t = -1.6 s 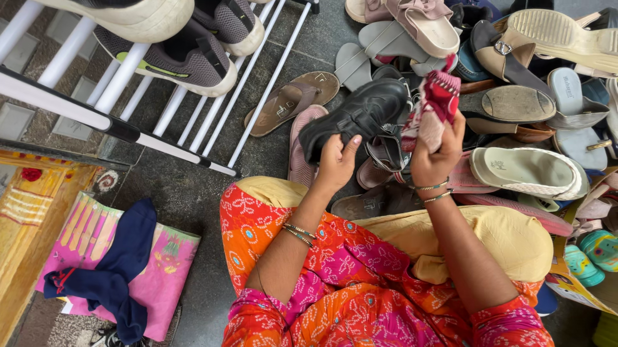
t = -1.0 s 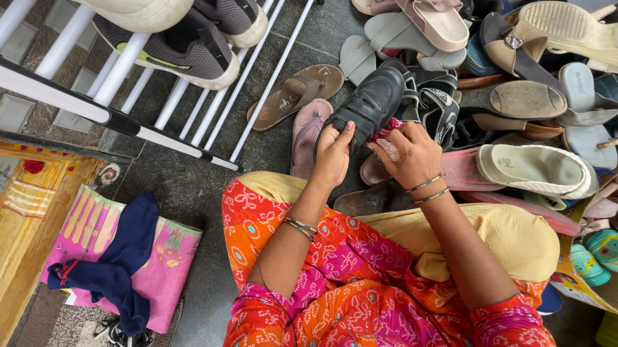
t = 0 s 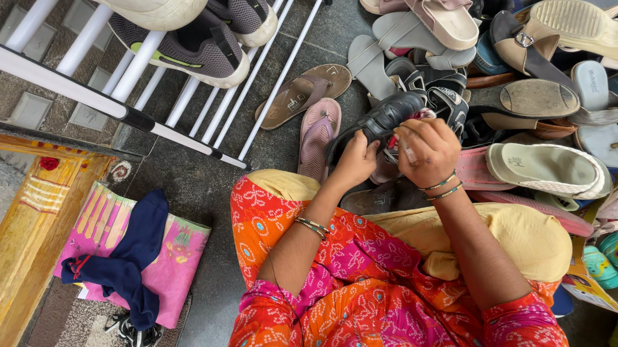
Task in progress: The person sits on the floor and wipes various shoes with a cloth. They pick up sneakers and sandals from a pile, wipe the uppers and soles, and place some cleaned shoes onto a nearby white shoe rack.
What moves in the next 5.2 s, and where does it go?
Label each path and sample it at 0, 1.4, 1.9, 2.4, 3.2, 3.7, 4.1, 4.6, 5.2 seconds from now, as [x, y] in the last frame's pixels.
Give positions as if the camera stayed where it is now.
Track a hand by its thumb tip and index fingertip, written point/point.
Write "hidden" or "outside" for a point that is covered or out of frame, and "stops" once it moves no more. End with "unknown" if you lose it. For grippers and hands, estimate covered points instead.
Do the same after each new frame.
black velcro school shoe: [380, 122] [360, 102] [375, 112] [374, 140] [372, 119] [338, 148] [375, 120] [356, 118] [362, 116]
red and white patterned cloth: [406, 135] [392, 169] [395, 146] [417, 124] [384, 166] [379, 112] [455, 93] [390, 113] [416, 127]
left hand: [377, 146]/[372, 138] [354, 119]/[354, 108] [373, 136]/[371, 118] [379, 153]/[370, 137] [376, 134]/[368, 125] [380, 152]/[380, 131] [380, 145]/[372, 130] [385, 164]/[392, 154] [365, 146]/[369, 137]
right hand: [401, 136]/[399, 127] [389, 163]/[389, 153] [393, 136]/[384, 117] [409, 131]/[404, 124] [388, 151]/[386, 141] [372, 148]/[370, 122] [449, 103]/[452, 86] [383, 142]/[376, 124] [418, 131]/[419, 118]

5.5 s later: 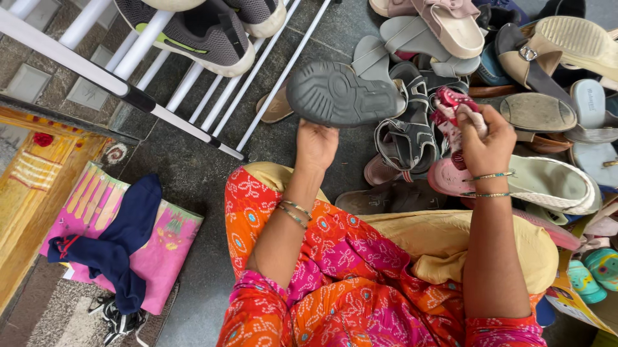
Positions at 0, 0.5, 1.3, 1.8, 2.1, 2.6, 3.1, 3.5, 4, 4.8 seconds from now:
black velcro school shoe: [343, 94] [350, 117] [328, 97] [341, 119] stops
black velcro school shoe: [496, 21] [496, 21] [496, 21] [496, 21] outside outside [441, 57] [379, 157] [340, 137] [372, 81]
red and white patterned cloth: [456, 118] [505, 102] [427, 131] [515, 48] [494, 29] [516, 4] [455, 130] [401, 203] [393, 175] [378, 118]
left hand: [320, 105]/[322, 96] [327, 106]/[333, 100] [310, 103]/[319, 96] [349, 113]/[352, 111] [360, 98]/[367, 103] [405, 111]/[400, 109] unknown
right hand: [465, 115]/[468, 114] [515, 99]/[521, 92] [424, 126]/[433, 129] [540, 23]/[546, 19] outside outside [447, 116]/[441, 105] [395, 197]/[384, 186] [366, 211]/[363, 207] [377, 150]/[369, 130]

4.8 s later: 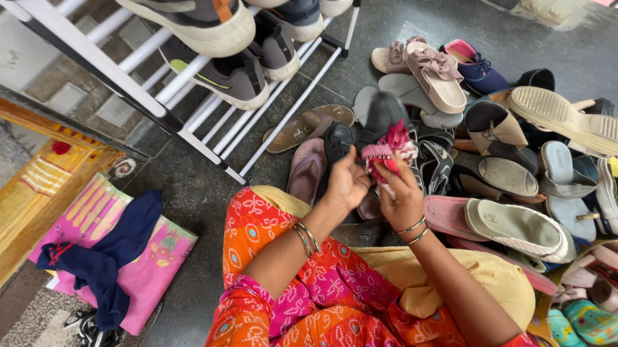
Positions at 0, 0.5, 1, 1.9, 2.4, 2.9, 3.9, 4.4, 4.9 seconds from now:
black velcro school shoe: [382, 120] [385, 117] [375, 123] [375, 129] [388, 148] [393, 133] [405, 131] [394, 144] [403, 145]
red and white patterned cloth: [388, 151] [375, 146] [390, 145] [401, 155] [418, 127] [412, 162] [407, 145] [444, 166] [421, 181]
left hand: [352, 145]/[369, 145] [352, 150]/[366, 150] [349, 146]/[365, 146] [345, 147]/[362, 143] [360, 157]/[371, 162] [355, 151]/[368, 146] [382, 171]/[389, 171] [382, 170]/[386, 170] [386, 178]/[389, 178]
right hand: [385, 179]/[380, 161] [384, 175]/[376, 155] [393, 169]/[381, 150] [403, 174]/[396, 159] [394, 157]/[403, 130] [407, 171]/[408, 156] [403, 162]/[405, 149] [462, 148]/[464, 132] [438, 153]/[442, 138]

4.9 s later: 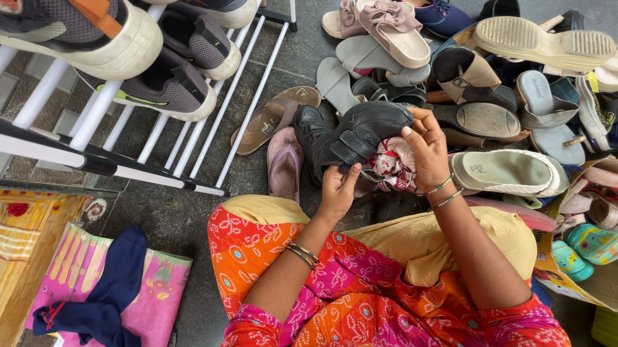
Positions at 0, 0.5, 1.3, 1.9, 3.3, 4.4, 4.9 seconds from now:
black velcro school shoe: [362, 137] [368, 140] [361, 147] [358, 150] [360, 151] [352, 155] [341, 149]
red and white patterned cloth: [393, 164] [394, 165] [395, 171] [390, 176] [398, 160] [386, 167] [437, 129]
left hand: [358, 166]/[362, 164] [363, 169]/[366, 167] [349, 168]/[354, 149] [337, 171]/[353, 149] [349, 169]/[359, 157] [360, 174]/[365, 170] [337, 150]/[343, 143]
right hand: [404, 130]/[404, 113] [399, 132]/[407, 119] [394, 136]/[391, 123] [390, 145]/[389, 133] [398, 146]/[405, 122] [389, 139]/[398, 128] [477, 104]/[450, 104]

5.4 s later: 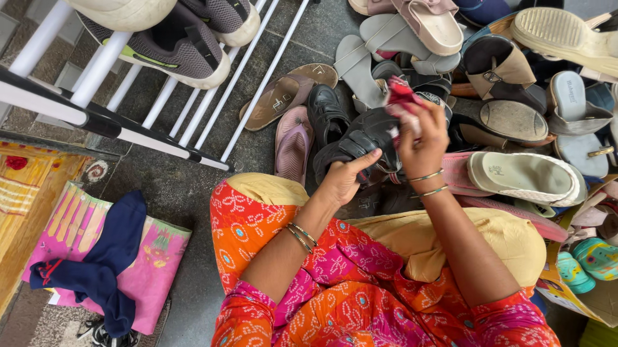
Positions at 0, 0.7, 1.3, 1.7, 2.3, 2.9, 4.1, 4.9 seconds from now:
black velcro school shoe: [359, 145] [334, 158] [354, 153] [329, 164] [354, 134] [332, 132] [355, 114] [359, 134]
red and white patterned cloth: [404, 108] [370, 125] [375, 128] [347, 136] [440, 102] [391, 120] [374, 129] [390, 133]
left hand: [373, 152]/[375, 140] [382, 164]/[377, 146] [387, 181]/[388, 170] [379, 180]/[376, 155] [366, 164]/[367, 156] [367, 156]/[359, 160] [348, 146]/[348, 122] [381, 173]/[385, 161]
right hand: [407, 121]/[405, 108] [374, 150]/[368, 137] [377, 151]/[375, 132] [341, 183]/[327, 168] [449, 128]/[438, 119] [404, 157]/[386, 142] [369, 170]/[353, 146] [362, 177]/[352, 167]

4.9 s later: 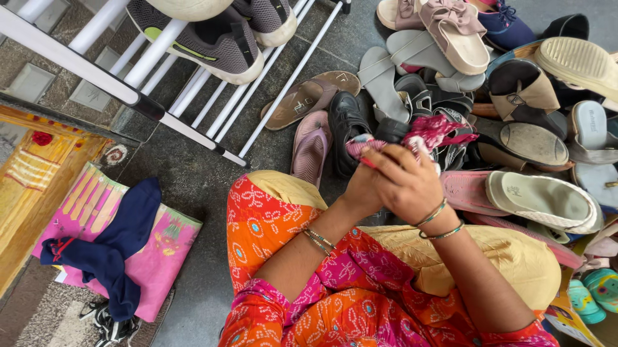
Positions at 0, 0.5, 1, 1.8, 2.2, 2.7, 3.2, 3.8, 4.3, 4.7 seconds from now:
black velcro school shoe: [391, 133] [383, 134] [377, 127] [384, 71] [385, 39] [374, 47] stops
red and white patterned cloth: [417, 138] [461, 117] [420, 121] [599, 138] [597, 135] [592, 127] [565, 118] [466, 140] [493, 143] [451, 147]
left hand: [399, 178]/[405, 167] [386, 174]/[394, 166] [378, 160]/[374, 162] [347, 89]/[346, 79] [359, 34]/[358, 40] [395, 76]/[405, 38] [482, 132]/[485, 87] [451, 136]/[455, 113] [446, 149]/[444, 69] [403, 84]/[416, 60]
right hand: [384, 178]/[375, 168] [451, 145]/[444, 129] [419, 154]/[415, 126] outside outside outside [597, 123]/[611, 106] [473, 141]/[482, 133] [511, 122]/[522, 123] [456, 170]/[469, 169]

